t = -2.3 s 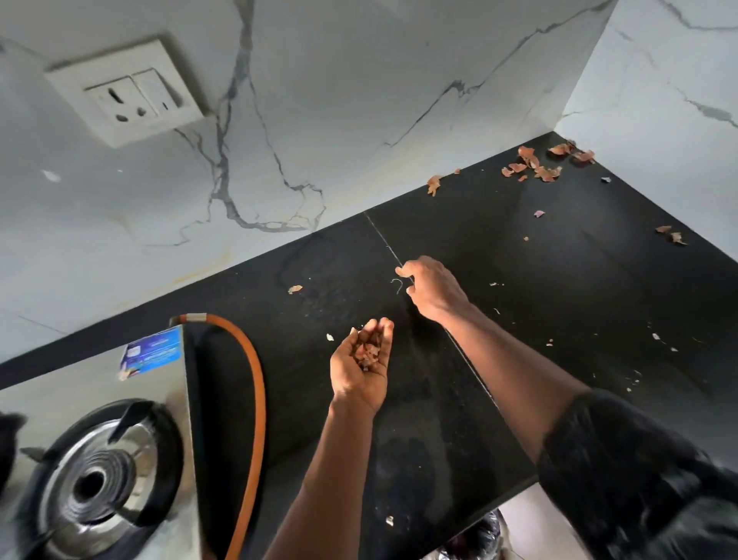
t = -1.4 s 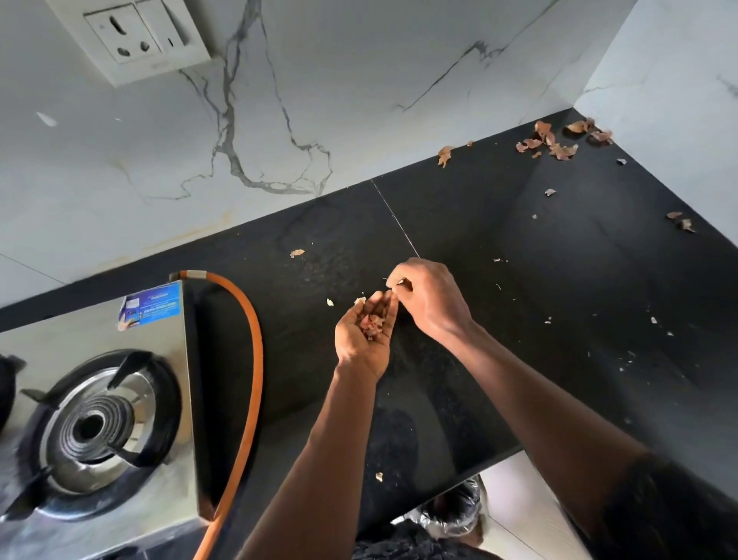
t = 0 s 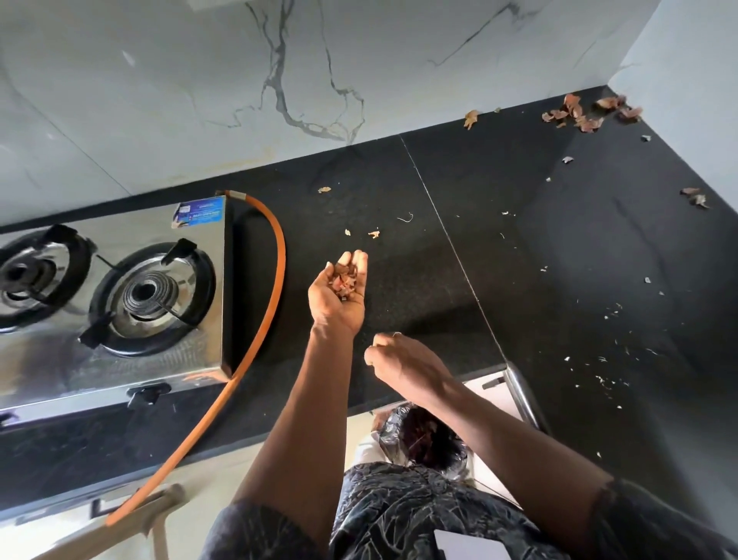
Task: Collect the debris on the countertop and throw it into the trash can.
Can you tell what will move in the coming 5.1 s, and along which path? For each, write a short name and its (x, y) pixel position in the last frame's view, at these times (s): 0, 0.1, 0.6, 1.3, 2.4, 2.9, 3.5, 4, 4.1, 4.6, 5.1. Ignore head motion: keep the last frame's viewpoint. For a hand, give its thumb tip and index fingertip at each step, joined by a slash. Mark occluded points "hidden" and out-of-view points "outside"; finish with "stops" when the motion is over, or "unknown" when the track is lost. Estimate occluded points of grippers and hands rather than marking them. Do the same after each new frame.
handful of onion peels: (343, 283) (340, 282) (353, 278) (322, 260) (365, 259) (414, 247) (469, 234) (496, 201) (497, 199) (502, 216) (519, 243)
left hand: (335, 266)/(351, 255) (332, 267)/(348, 256) (344, 263)/(358, 254) (319, 244)/(334, 238) (361, 241)/(376, 236) (454, 239)/(469, 236) (470, 217)/(482, 217) (499, 186)/(517, 188) (501, 183)/(520, 184) (505, 198)/(524, 200) (526, 227)/(541, 227)
right hand: (383, 358)/(379, 365) (388, 344)/(387, 346) (367, 267)/(359, 263) (357, 222)/(348, 224) (412, 220)/(404, 221) (472, 236)/(465, 236) (494, 200)/(483, 205) (554, 168)/(563, 153) (548, 172)/(557, 161) (539, 218)/(540, 217) (549, 214)/(537, 223)

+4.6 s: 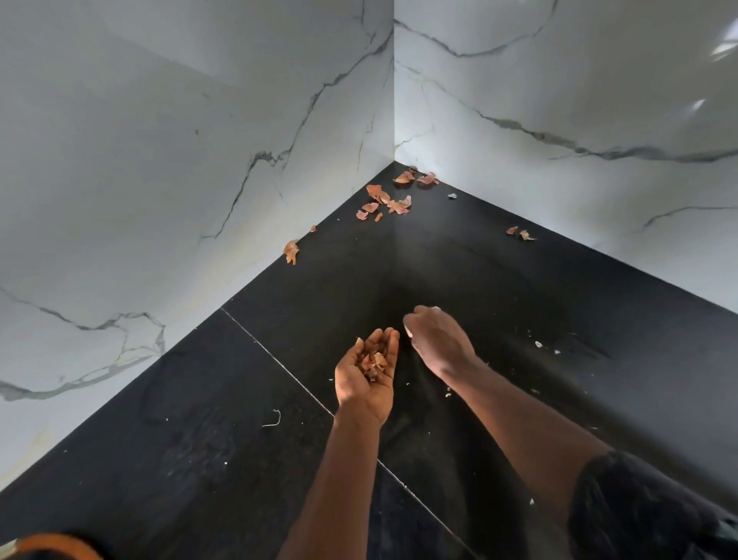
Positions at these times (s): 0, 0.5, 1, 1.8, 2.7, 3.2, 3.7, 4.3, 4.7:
handful of onion peels: (374, 364) (408, 389) (434, 387) (446, 327) (414, 304) (399, 282) (392, 286) (412, 292) (426, 308)
curled orange onion peel: (405, 178) (405, 178) (405, 178) (405, 178) (405, 178) (405, 178) (427, 194) (456, 215) (466, 258)
left hand: (366, 343)/(386, 334) (404, 366)/(419, 361) (430, 365)/(447, 358) (445, 306)/(465, 303) (412, 290)/(427, 279) (396, 267)/(410, 262) (389, 269)/(404, 267) (409, 275)/(426, 270) (422, 289)/(440, 284)
right hand: (411, 335)/(411, 335) (418, 362)/(412, 376) (451, 358)/(435, 367) (520, 245)/(508, 233) (417, 278)/(415, 291) (424, 204)/(425, 197) (406, 188)/(404, 174) (468, 214)/(464, 214) (482, 256)/(481, 250)

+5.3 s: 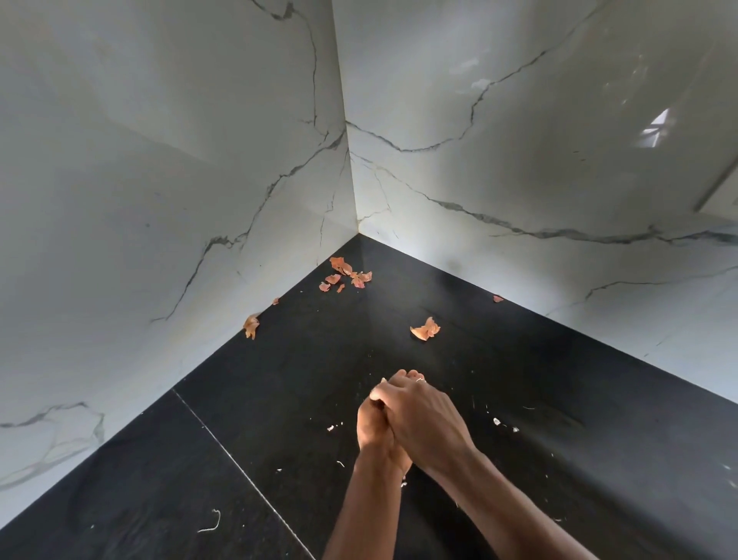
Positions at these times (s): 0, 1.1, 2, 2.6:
curled orange onion peel: (426, 330) (426, 330) (426, 330) (411, 346)
right hand: (387, 390)/(372, 391) (480, 318)/(482, 314) (434, 324)/(438, 313) (417, 352)/(413, 341)

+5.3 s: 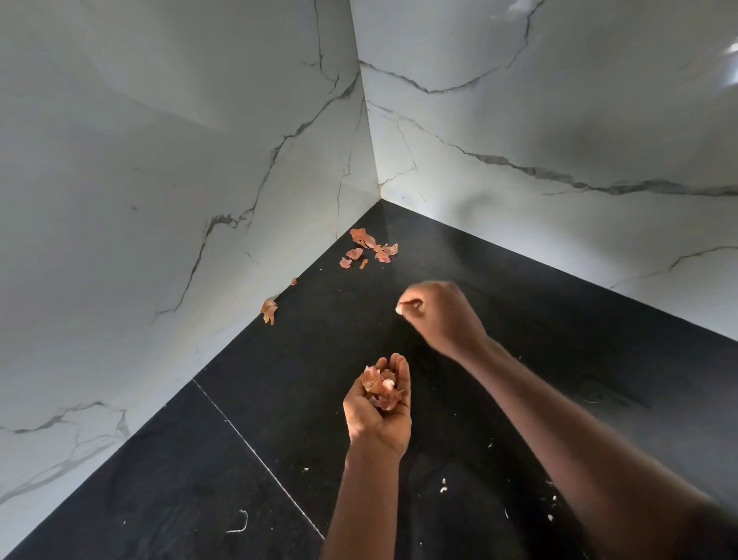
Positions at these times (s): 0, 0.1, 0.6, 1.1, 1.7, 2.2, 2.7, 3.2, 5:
handful of onion peels: (382, 388) (376, 384) (365, 389) (373, 388) (412, 446) (434, 540) outside outside hidden
left hand: (378, 373)/(392, 363) (372, 369)/(386, 359) (360, 369)/(378, 363) (367, 370)/(385, 361) (413, 419)/(440, 412) (420, 496)/(445, 499) outside outside unknown
right hand: (404, 306)/(402, 304) (406, 286)/(404, 276) (388, 264)/(378, 256) (416, 308)/(418, 317) (422, 449)/(401, 445) (474, 540)/(462, 511) outside outside outside

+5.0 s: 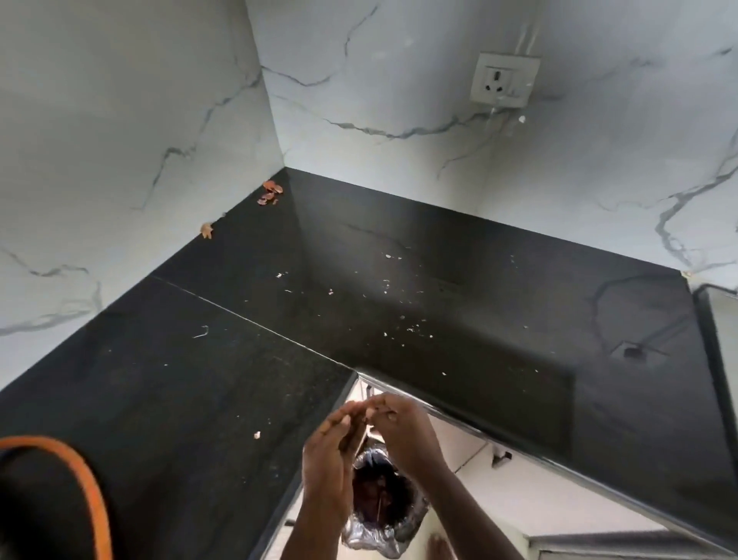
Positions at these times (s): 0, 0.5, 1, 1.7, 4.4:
yellowish crumpled onion peel: (206, 231) (206, 231) (206, 231) (206, 231) (246, 269)
right hand: (374, 415)/(359, 414) (348, 332)/(337, 330) (316, 286)/(309, 284) (235, 228)/(233, 221) (267, 197)/(267, 198)

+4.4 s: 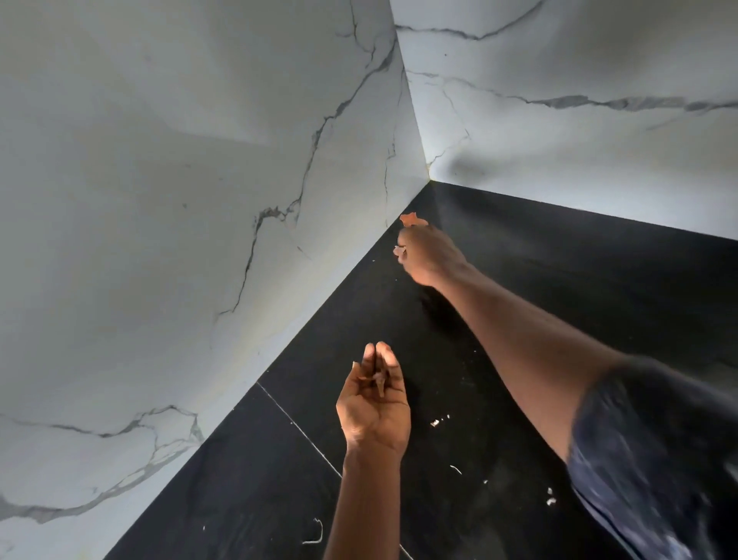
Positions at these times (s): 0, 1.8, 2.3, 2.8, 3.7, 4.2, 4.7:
large reddish onion peel: (413, 219) (413, 219) (413, 219) (406, 236) hidden hidden (415, 413)
small pink onion peels: (400, 251) hidden (384, 348) (388, 353) (397, 384) hidden hidden
right hand: (406, 256)/(407, 257) (398, 322)/(390, 330) (420, 242)/(410, 219) (410, 240)/(409, 223) (458, 310)/(453, 318) (416, 394)/(411, 408) (459, 328)/(450, 325)

